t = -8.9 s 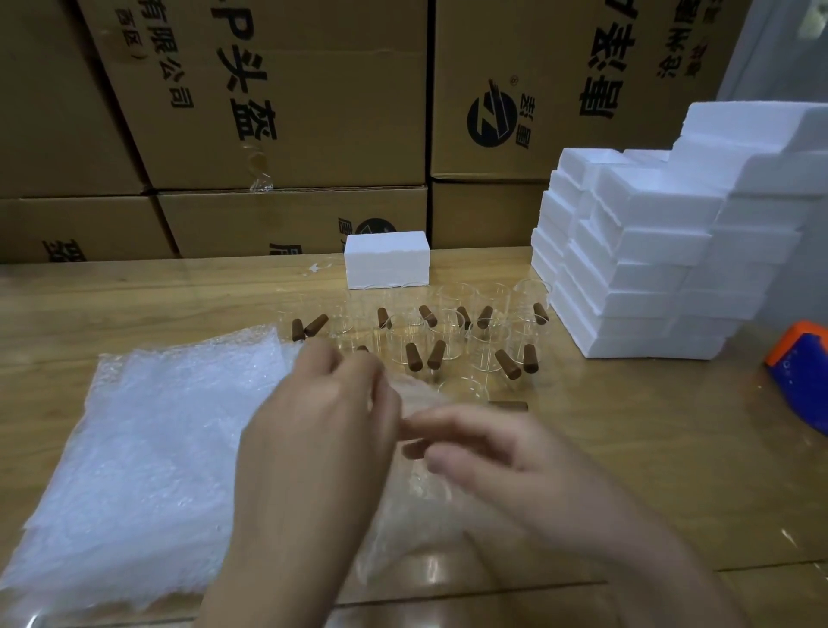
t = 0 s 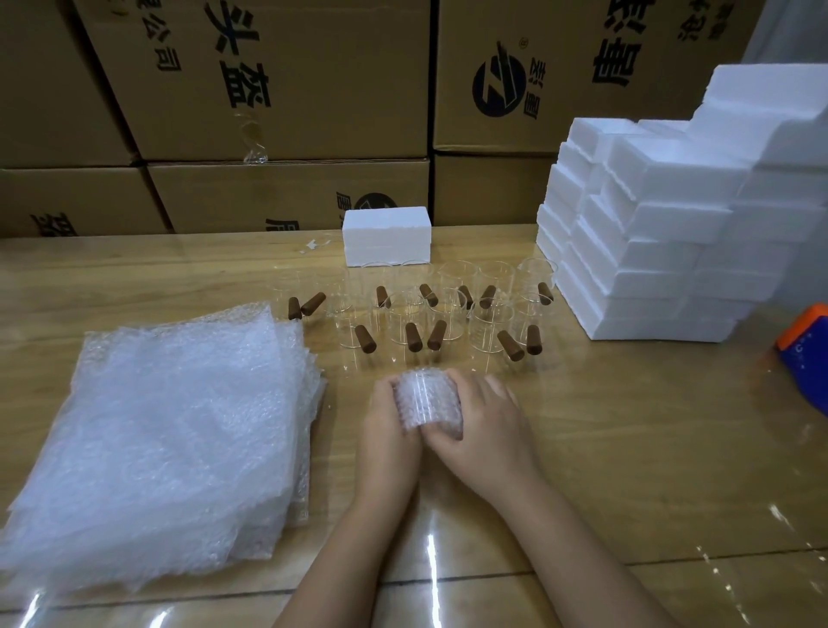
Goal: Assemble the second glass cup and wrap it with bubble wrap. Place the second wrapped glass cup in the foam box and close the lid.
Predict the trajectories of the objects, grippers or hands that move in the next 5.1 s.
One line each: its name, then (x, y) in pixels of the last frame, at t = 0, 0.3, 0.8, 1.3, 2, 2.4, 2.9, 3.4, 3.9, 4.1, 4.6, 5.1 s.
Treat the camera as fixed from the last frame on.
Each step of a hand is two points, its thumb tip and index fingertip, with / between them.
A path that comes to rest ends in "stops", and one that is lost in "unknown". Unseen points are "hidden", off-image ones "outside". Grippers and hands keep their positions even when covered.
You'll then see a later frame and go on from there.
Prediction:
glass cup with wooden handle: (428, 400) (434, 401) (468, 447) (426, 413) (431, 418) (433, 422) (428, 430) (430, 441) (423, 419) (396, 425) (429, 412) (436, 407)
bubble wrap sheet: (428, 400) (434, 401) (473, 453) (423, 413) (428, 416) (431, 422) (426, 434) (430, 441) (423, 419) (396, 425) (429, 412) (436, 407)
left hand: (418, 417)/(416, 383) (431, 417)/(429, 386) (495, 474)/(486, 384) (460, 429)/(437, 380) (459, 437)/(427, 379) (460, 441)/(432, 383) (466, 445)/(445, 394) (456, 446)/(437, 382) (380, 385)/(411, 379) (372, 392)/(384, 391) (398, 381)/(418, 369) (450, 430)/(414, 361)
right hand: (420, 419)/(440, 370) (436, 415)/(446, 370) (457, 428)/(473, 440) (421, 415)/(414, 410) (411, 422)/(431, 443) (411, 427)/(425, 446) (431, 419)/(408, 430) (453, 391)/(457, 423) (461, 384)/(456, 401) (433, 390)/(432, 397) (464, 377)/(460, 388) (465, 379)/(465, 391)

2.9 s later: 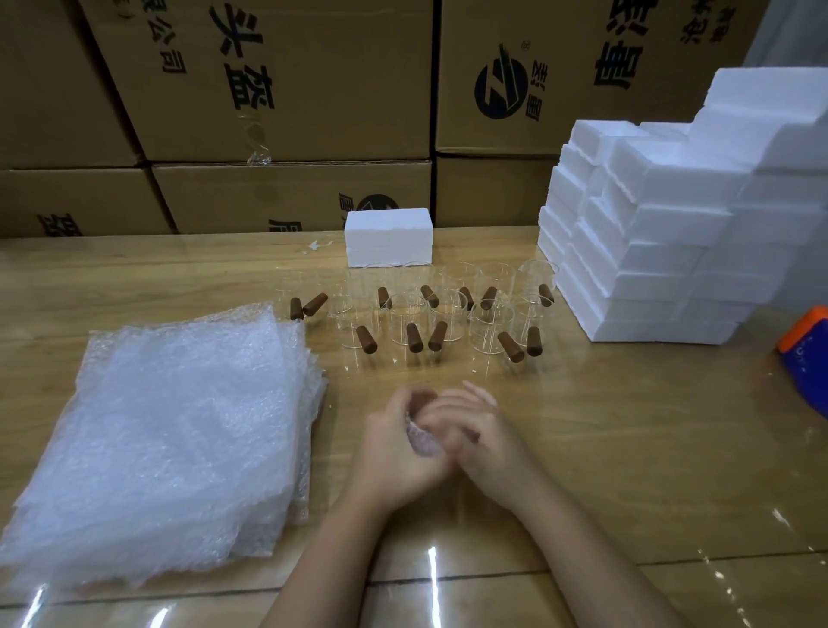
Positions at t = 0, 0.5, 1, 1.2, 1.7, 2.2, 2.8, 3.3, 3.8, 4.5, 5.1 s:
glass cup with wooden handle: (428, 430) (430, 440) (423, 419) (397, 425) (429, 412) (437, 408) (440, 410) (439, 410) (433, 394) (424, 359) (432, 401)
bubble wrap sheet: (426, 434) (430, 440) (423, 419) (397, 425) (429, 412) (437, 408) (445, 410) (444, 410) (437, 394) (427, 359) (434, 401)
white foam box base: (771, 93) (771, 93) (771, 93) (771, 93) (771, 93) (771, 93) (771, 93) outside outside (480, 414) (483, 428)
left hand: (466, 445)/(445, 394) (456, 446)/(437, 382) (380, 385)/(411, 379) (373, 392)/(384, 391) (398, 381)/(419, 370) (450, 430)/(415, 361) (452, 430)/(442, 414) (451, 433)/(439, 419) (448, 420)/(430, 417) (443, 389)/(416, 381) (452, 423)/(416, 364)
right hand: (431, 419)/(408, 430) (453, 391)/(456, 423) (461, 384)/(456, 402) (433, 390)/(432, 397) (464, 378)/(460, 388) (465, 380)/(465, 392) (641, 182)/(653, 139) (804, 105)/outside (771, 82)/(797, 21) (536, 434)/(523, 431) (533, 448)/(522, 447)

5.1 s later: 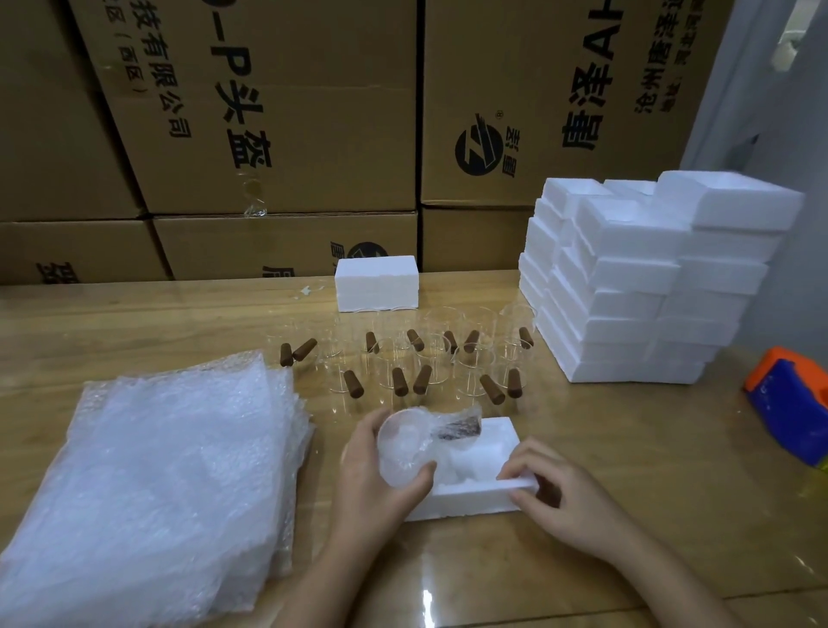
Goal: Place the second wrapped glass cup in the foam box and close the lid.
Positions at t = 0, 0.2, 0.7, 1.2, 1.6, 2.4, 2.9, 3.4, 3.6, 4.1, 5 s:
white foam box base: (463, 471) (461, 471) (448, 475) (450, 475) (460, 477) (455, 502) stops
white foam box lid: (728, 201) (728, 201) (728, 201) (728, 201) (728, 201) (683, 183) (493, 269) (462, 450) (457, 444) stops
left hand: (434, 467)/(398, 409) (429, 472)/(399, 412) (438, 481)/(387, 402) (439, 490)/(385, 404) (439, 494)/(413, 424) (440, 492)/(408, 424) (392, 442)/(390, 406) (373, 426)/(380, 401) (391, 447)/(381, 404) (380, 436)/(378, 406) (385, 439)/(380, 397)
right hand: (514, 491)/(502, 490) (502, 486)/(496, 483) (405, 460)/(402, 400) (393, 466)/(393, 409) (407, 440)/(402, 389) (683, 230)/(707, 178) (567, 290)/(576, 271) (520, 417)/(507, 414) (515, 411)/(499, 414) (504, 399)/(495, 403) (502, 401)/(494, 394)

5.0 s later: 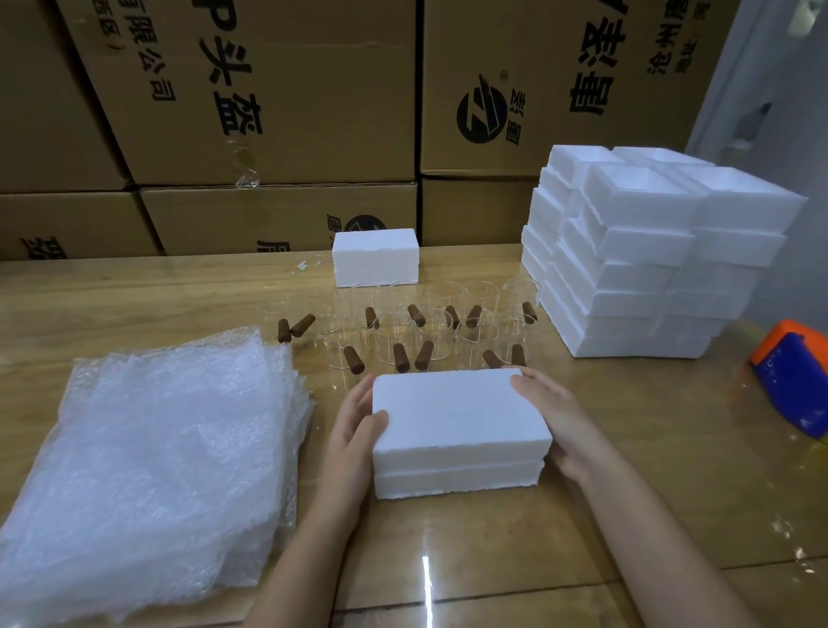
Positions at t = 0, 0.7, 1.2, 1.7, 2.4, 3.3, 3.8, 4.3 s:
white foam box base: (458, 477) (458, 477) (458, 477) (462, 477) (454, 426) (412, 273) hidden hidden
white foam box lid: (458, 418) (460, 417) (460, 418) (462, 417) (453, 371) (411, 223) hidden hidden
left hand: (388, 415)/(382, 373) (400, 423)/(412, 413) (458, 395)/(443, 356) (416, 392)/(391, 340) (416, 358)/(385, 327) (375, 296)/(385, 227) unknown
right hand: (507, 377)/(498, 370) (504, 386)/(471, 383) (465, 389)/(451, 358) (488, 377)/(497, 347) (498, 341)/(500, 348) (473, 223)/(459, 243) unknown

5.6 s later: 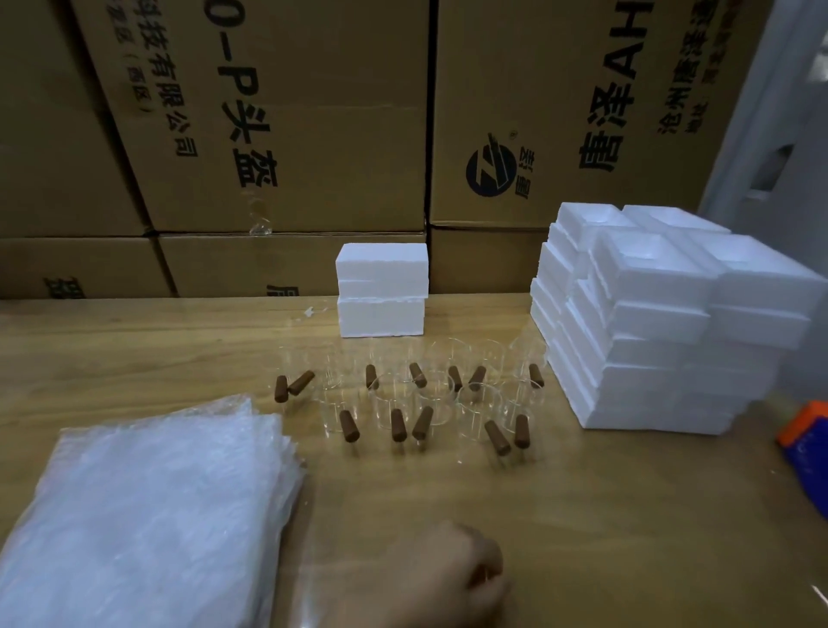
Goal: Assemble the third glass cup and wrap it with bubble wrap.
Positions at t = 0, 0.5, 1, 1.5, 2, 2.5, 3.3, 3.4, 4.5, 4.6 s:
glass cup with wooden handle: (516, 407) (516, 407) (516, 407) (520, 410) (482, 411) (408, 464) (404, 469) (402, 466) (394, 472) (397, 475)

